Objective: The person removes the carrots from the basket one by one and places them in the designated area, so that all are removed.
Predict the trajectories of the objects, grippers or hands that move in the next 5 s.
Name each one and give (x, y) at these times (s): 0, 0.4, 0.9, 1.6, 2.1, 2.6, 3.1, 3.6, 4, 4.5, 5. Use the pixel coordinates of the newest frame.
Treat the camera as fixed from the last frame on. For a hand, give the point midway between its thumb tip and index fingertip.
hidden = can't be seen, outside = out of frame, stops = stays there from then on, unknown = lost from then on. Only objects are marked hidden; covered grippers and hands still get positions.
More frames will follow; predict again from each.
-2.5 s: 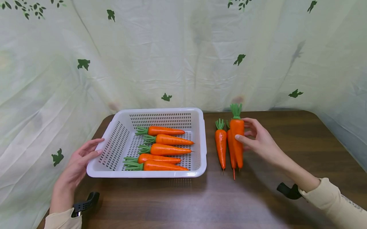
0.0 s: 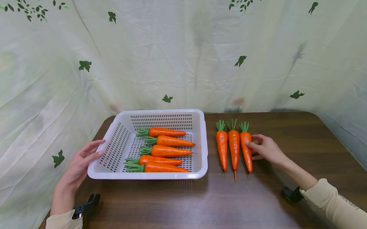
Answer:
right hand: (242, 140) (245, 138) (245, 132) (221, 135) (200, 141) (178, 154) (160, 162) (152, 163) (152, 165) stops

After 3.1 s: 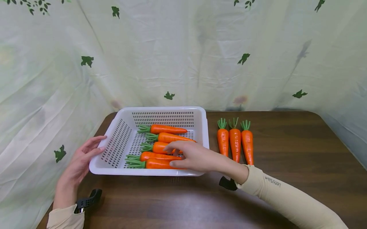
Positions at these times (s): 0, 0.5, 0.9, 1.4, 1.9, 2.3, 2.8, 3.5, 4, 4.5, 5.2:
orange carrot with green top: (162, 164) (162, 164) (162, 164) (162, 165) (162, 165) (163, 165) (161, 164) (157, 144) (163, 134) (174, 138) (195, 144)
right hand: (162, 158) (153, 160) (153, 162) (154, 163) (154, 163) (154, 163) (151, 159) (150, 139) (158, 128) (169, 130) (188, 137)

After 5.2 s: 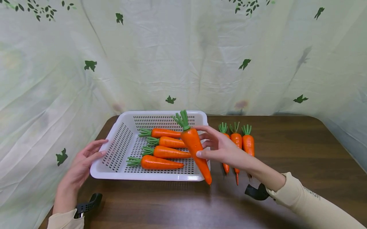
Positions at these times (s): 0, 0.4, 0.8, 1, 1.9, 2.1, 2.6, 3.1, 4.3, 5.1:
orange carrot with green top: (196, 148) (210, 151) (226, 149) (232, 149) (262, 150) (267, 150) (269, 153) (264, 150) (257, 148) (257, 148)
right hand: (189, 141) (204, 143) (221, 143) (227, 143) (257, 143) (262, 143) (263, 148) (258, 147) (258, 139) (226, 144)

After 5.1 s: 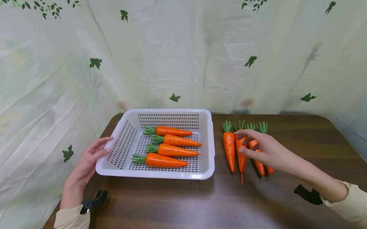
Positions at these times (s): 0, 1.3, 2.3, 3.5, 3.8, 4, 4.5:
orange carrot with green top: (161, 161) (161, 161) (161, 161) (155, 166) (153, 164) (153, 159) (152, 148)
right hand: (231, 143) (178, 148) (147, 150) (142, 165) (140, 161) (139, 156) (139, 145)

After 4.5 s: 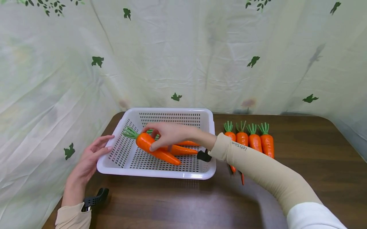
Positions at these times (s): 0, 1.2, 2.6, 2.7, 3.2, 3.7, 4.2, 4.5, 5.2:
orange carrot with green top: (153, 147) (176, 128) (218, 132) (220, 131) (233, 132) (250, 136) (266, 141) (271, 143) (282, 148)
right hand: (141, 143) (164, 121) (207, 123) (210, 122) (225, 124) (243, 127) (259, 132) (264, 134) (274, 139)

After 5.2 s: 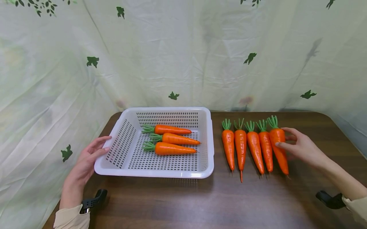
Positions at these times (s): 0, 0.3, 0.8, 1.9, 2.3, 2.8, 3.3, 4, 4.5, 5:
right hand: (272, 136) (275, 140) (274, 141) (277, 137) (263, 137) (240, 139) (220, 142) (191, 138) (169, 137) (157, 136)

